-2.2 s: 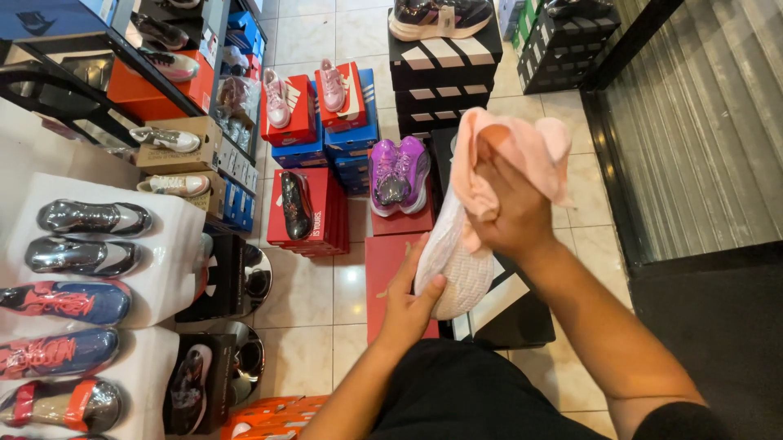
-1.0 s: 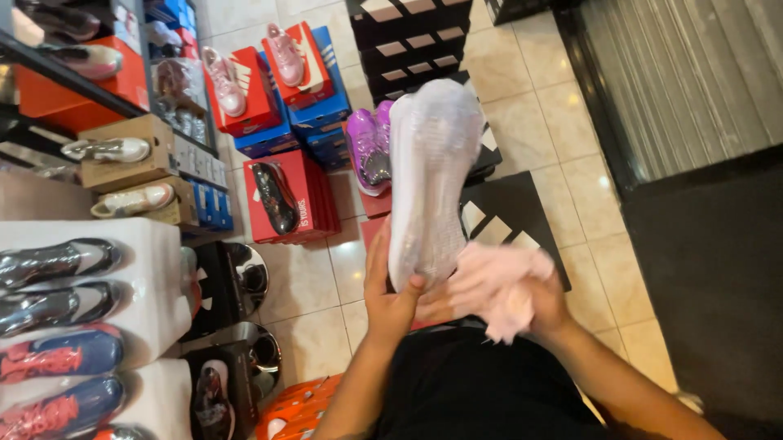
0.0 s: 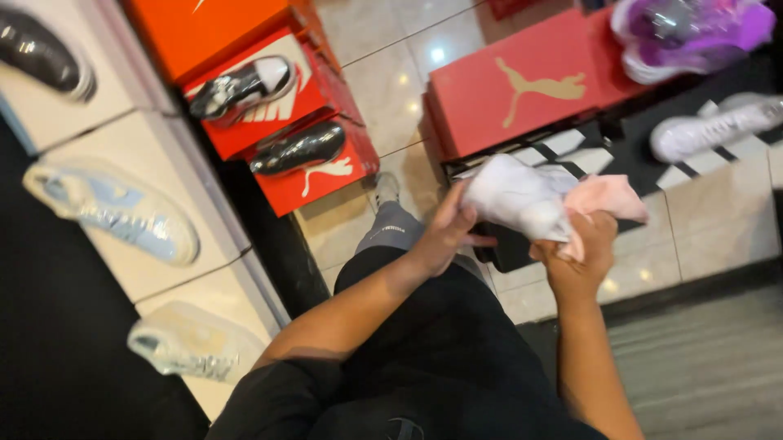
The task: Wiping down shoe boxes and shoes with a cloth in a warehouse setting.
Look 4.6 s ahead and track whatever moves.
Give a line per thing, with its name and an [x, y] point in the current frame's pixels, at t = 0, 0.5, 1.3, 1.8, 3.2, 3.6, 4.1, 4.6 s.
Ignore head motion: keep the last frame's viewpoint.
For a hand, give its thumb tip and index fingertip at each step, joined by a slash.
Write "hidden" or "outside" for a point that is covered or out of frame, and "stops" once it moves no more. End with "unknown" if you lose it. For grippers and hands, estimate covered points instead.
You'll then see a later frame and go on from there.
white knit sneaker: [520, 198] [337, 179] [319, 180] stops
pink cloth: [602, 205] [409, 160] [375, 186] [502, 186] [454, 72] [551, 16] [569, 49] [581, 88]
left hand: [470, 206]/[482, 177] [293, 207]/[319, 195] [274, 212]/[280, 213] [386, 190]/[387, 188] [470, 114]/[443, 117] [469, 104]/[439, 107] [457, 103]/[443, 99] [455, 94]/[439, 88]
right hand: [534, 230]/[569, 213] [398, 176]/[402, 164] [367, 189]/[378, 172] [519, 197]/[523, 187] [427, 58]/[446, 68] [546, 4]/[553, 4] [562, 42]/[585, 16] [597, 78]/[601, 82]

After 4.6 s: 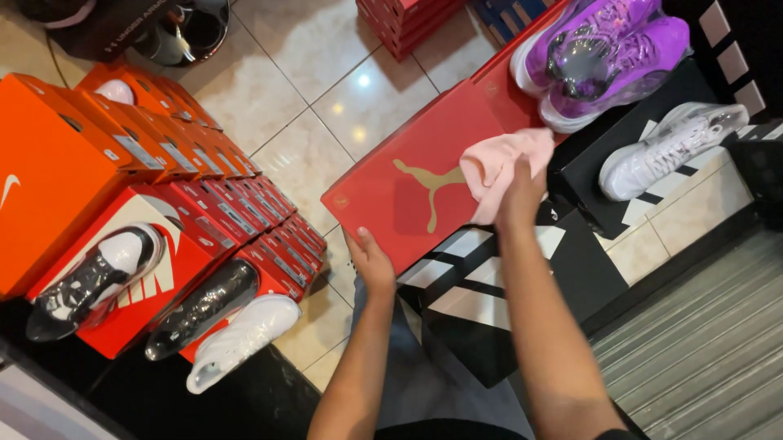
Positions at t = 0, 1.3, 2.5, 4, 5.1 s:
pink cloth: [502, 165] [391, 269] [375, 255] [564, 227] [324, 267]
red Puma shoe box: [422, 183] [438, 170] [439, 185] [507, 220] [496, 196]
left hand: [362, 223]/[344, 213] [395, 301]/[381, 279] [365, 251]/[354, 230] [578, 275]/[602, 242] [304, 262]/[331, 252]
right hand: [515, 155]/[521, 151] [405, 286]/[390, 293] [507, 132]/[527, 108] [660, 239]/[641, 217] [641, 187]/[625, 150]

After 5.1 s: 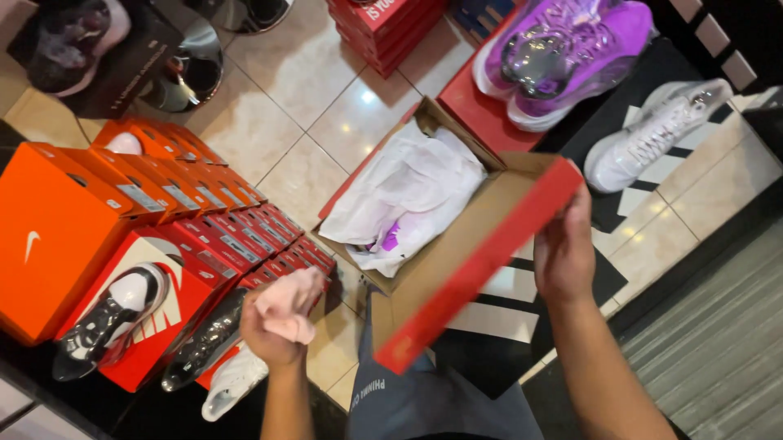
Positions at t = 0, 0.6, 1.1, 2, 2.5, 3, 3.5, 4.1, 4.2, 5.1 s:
pink cloth: [289, 306] [368, 302] [318, 371] outside [341, 379] [331, 353] [320, 341] [353, 353] [377, 361] [439, 142]
red Puma shoe box: [434, 226] [388, 201] [363, 255] [376, 408] [351, 336] [337, 323] [331, 317] [326, 308] stops
red Puma shoe box: hidden hidden [413, 143] [413, 143] [413, 143] [413, 143] [413, 143] [413, 143] [413, 143] [406, 174]
left hand: [269, 302]/[296, 290] [352, 256]/[342, 247] [309, 330]/[301, 332] [345, 427]/[350, 428] [335, 358]/[335, 356] [319, 340]/[309, 340] [306, 329]/[296, 329] [342, 358]/[348, 354] [361, 371]/[366, 366] [348, 222]/[315, 226]
right hand: [575, 204]/[564, 166] [426, 164]/[443, 156] [461, 256]/[462, 208] [425, 394]/[428, 365] [383, 326]/[388, 314] [362, 311]/[365, 290] [349, 298]/[350, 289] [368, 352]/[367, 332] [379, 366]/[379, 348] [425, 171]/[447, 132]

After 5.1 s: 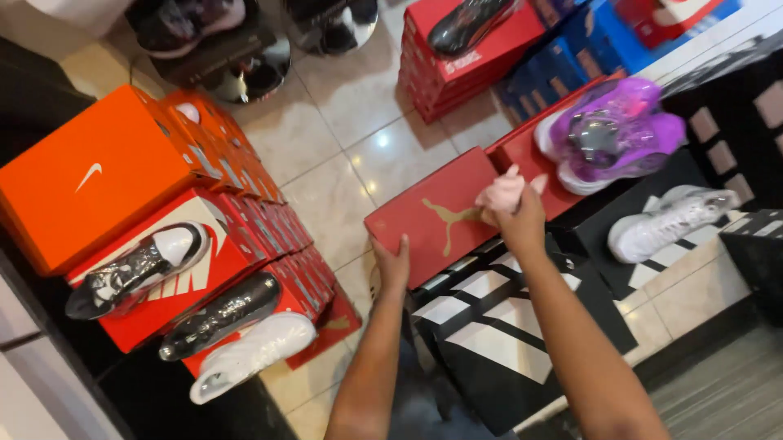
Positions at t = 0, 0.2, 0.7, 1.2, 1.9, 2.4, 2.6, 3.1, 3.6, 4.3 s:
pink cloth: [504, 193] [480, 170] [479, 178] [633, 317] [626, 355] [601, 330] [529, 367] [468, 296] [602, 278] [553, 356]
red Puma shoe box: [437, 218] [436, 236] [414, 244] [452, 294] [502, 300] [517, 306] [523, 302] [515, 297] [518, 299] [513, 304]
left hand: [407, 240]/[371, 239] [388, 243]/[366, 237] [371, 220]/[344, 227] [411, 303]/[401, 278] [503, 377]/[472, 345] [485, 366]/[465, 338] [490, 377]/[476, 345] [517, 367]/[470, 335] [523, 377]/[477, 346] [521, 375]/[477, 344]
right hand: [488, 212]/[511, 188] [467, 180]/[479, 157] [469, 181]/[474, 176] [629, 319]/[611, 291] [580, 387]/[595, 340] [542, 368]/[565, 321] [525, 430]/[512, 386] [472, 301]/[476, 280] [591, 288]/[587, 270] [534, 383]/[520, 347]

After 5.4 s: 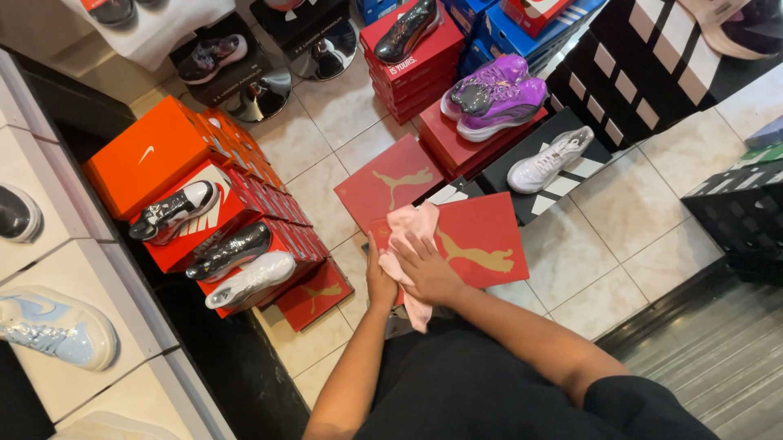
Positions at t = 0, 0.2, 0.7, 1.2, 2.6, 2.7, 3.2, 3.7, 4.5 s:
pink cloth: [410, 244] [461, 245] [502, 229] [519, 280] [366, 235] [365, 221] [372, 269] [362, 204] [446, 340]
red Puma shoe box: [453, 244] [446, 249] [444, 248] [447, 246] [452, 243] [451, 246] [447, 245] [452, 239] [472, 290]
left hand: [384, 256]/[368, 234] [384, 253]/[371, 233] [383, 248]/[369, 230] [383, 249]/[367, 230] [381, 243]/[382, 238] [378, 233]/[381, 232] [382, 273]/[383, 275] [368, 209]/[373, 217] [449, 333]/[462, 313]
right hand: [401, 285]/[390, 249] [448, 287]/[437, 248] [492, 224]/[506, 196] [521, 273]/[524, 270] [475, 269]/[517, 209] [475, 271]/[518, 210] [473, 270]/[516, 211] [489, 251]/[545, 212] [438, 356]/[449, 300]

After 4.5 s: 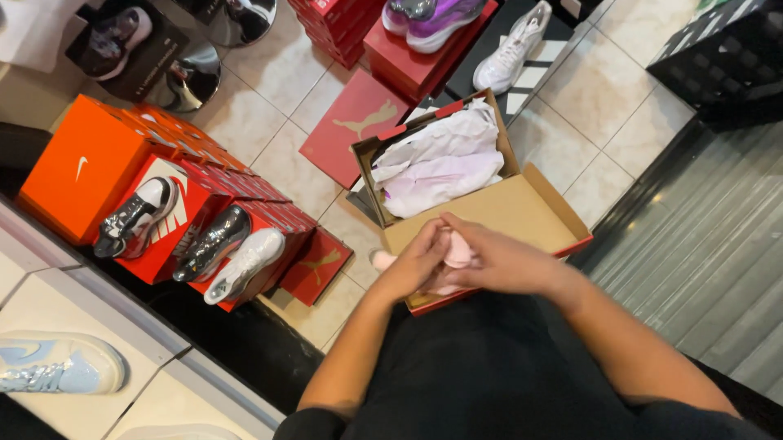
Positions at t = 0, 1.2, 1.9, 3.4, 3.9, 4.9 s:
pink cloth: [450, 253] [432, 293] [493, 246] [657, 211] [539, 168] [371, 295]
red Puma shoe box: [462, 196] [470, 206] [466, 207] [457, 165] [446, 162] [317, 303]
left hand: [451, 243]/[459, 223] [406, 272]/[396, 255] [406, 271]/[397, 254] [379, 213]/[382, 213] [377, 186]/[372, 189] [290, 345]/[294, 350]
right hand: [446, 270]/[443, 216] [440, 293]/[423, 284] [499, 249]/[496, 245] [646, 183]/[630, 199] [501, 141]/[498, 146] [333, 292]/[340, 256]

